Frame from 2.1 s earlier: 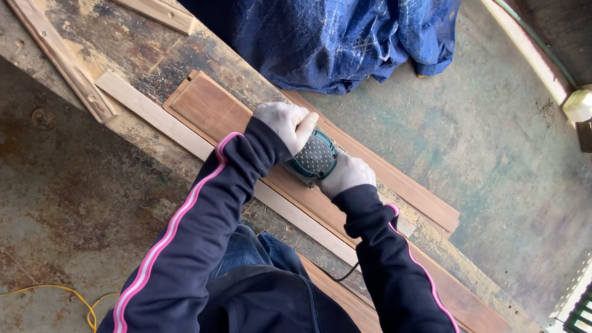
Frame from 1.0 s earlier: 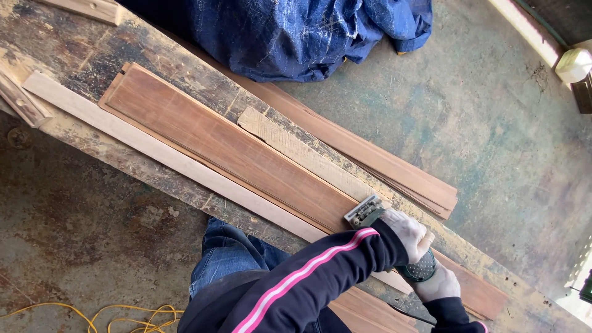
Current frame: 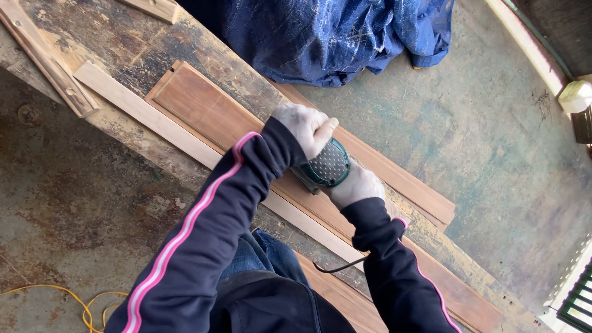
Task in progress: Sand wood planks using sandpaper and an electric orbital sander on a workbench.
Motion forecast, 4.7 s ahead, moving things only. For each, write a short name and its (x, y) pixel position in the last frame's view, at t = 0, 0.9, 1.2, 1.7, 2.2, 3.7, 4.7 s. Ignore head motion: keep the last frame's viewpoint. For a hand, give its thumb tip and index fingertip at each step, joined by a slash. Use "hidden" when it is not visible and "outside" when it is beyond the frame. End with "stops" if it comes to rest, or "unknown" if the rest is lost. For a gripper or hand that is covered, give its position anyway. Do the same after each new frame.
teal electric orbital sander: (322, 164) (457, 299) (418, 266) (307, 181) (289, 148) (414, 240) (297, 137)
left hand: (337, 122)/(321, 130) (482, 280)/(463, 274) (441, 244)/(423, 243) (313, 144)/(308, 144) (287, 102)/(278, 116) (433, 210)/(416, 212) (303, 85)/(289, 100)
right hand: (316, 182)/(338, 171) (444, 306)/(456, 295) (410, 275)/(423, 262) (309, 195)/(326, 186) (290, 169)/(308, 149) (404, 249)/(419, 240) (291, 156)/(316, 143)

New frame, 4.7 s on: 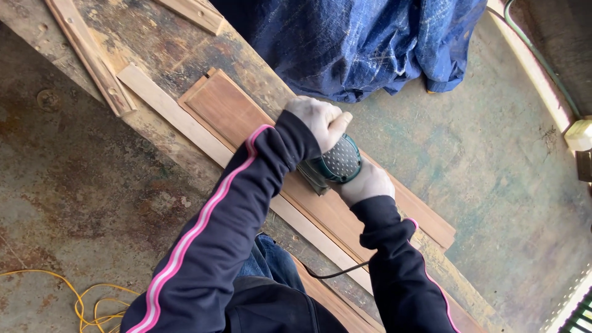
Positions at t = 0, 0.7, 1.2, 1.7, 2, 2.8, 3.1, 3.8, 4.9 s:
teal electric orbital sander: (333, 161) (459, 309) (444, 301) (345, 189) (284, 126) (417, 272) (460, 329) (378, 259) (342, 227)
left hand: (349, 115)/(331, 126) (492, 289)/(472, 284) (482, 286)/(448, 277) (367, 150)/(341, 157) (298, 73)/(277, 91) (452, 244)/(422, 240) (496, 313)/(466, 303) (404, 234)/(379, 230) (367, 192)/(345, 198)
right hand: (325, 178)/(348, 167) (442, 311)/(456, 312) (430, 307)/(443, 302) (345, 204)/(362, 195) (286, 145)/(305, 127) (405, 276)/(420, 273) (443, 330)/(454, 326) (373, 270)/(386, 257) (339, 242)/(355, 229)

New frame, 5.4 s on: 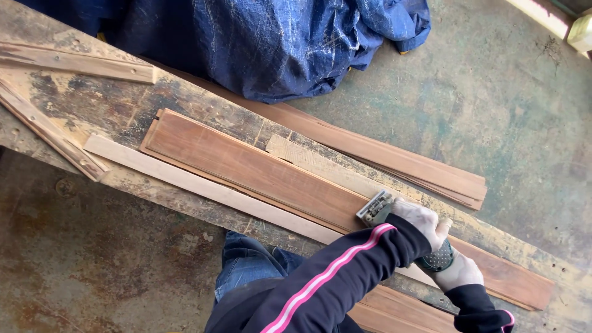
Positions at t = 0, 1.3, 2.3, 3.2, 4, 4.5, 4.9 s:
teal electric orbital sander: (430, 253) (159, 113) (176, 113) (278, 188) (237, 172) (220, 165) (191, 153)
left hand: (448, 222)/(428, 226) (143, 61)/(149, 83) (166, 62)/(168, 83) (281, 138)/(270, 153) (236, 122)/(229, 141) (215, 112)/(209, 133) (187, 99)/(182, 123)
right hand: (420, 260)/(433, 253) (182, 130)/(193, 112) (183, 130)/(209, 118) (271, 207)/(291, 197) (228, 190)/(254, 185) (215, 184)/(237, 179) (184, 174)/(213, 169)

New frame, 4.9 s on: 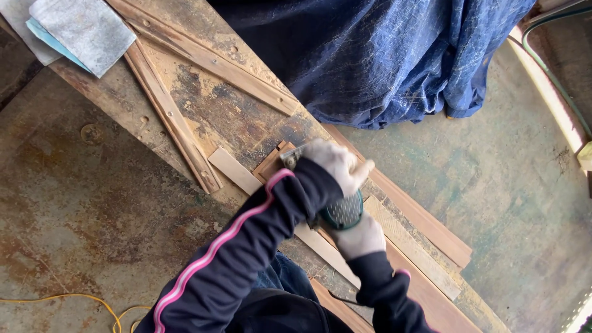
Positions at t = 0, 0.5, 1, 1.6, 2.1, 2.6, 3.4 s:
teal electric orbital sander: (339, 207) (343, 222) (309, 159) (308, 206) (316, 191) (430, 307) (456, 312)
left hand: (371, 165)/(343, 177) (373, 178)/(347, 188) (333, 105)/(310, 122) (324, 160)/(304, 170) (327, 143)/(312, 154) (462, 289)/(436, 284) (489, 309)/(463, 301)
right hand: (322, 222)/(341, 222) (327, 235)/(342, 231) (297, 179)/(321, 170) (299, 221)/(322, 215) (308, 214)/(332, 199) (420, 310)/(433, 309) (451, 318)/(460, 310)

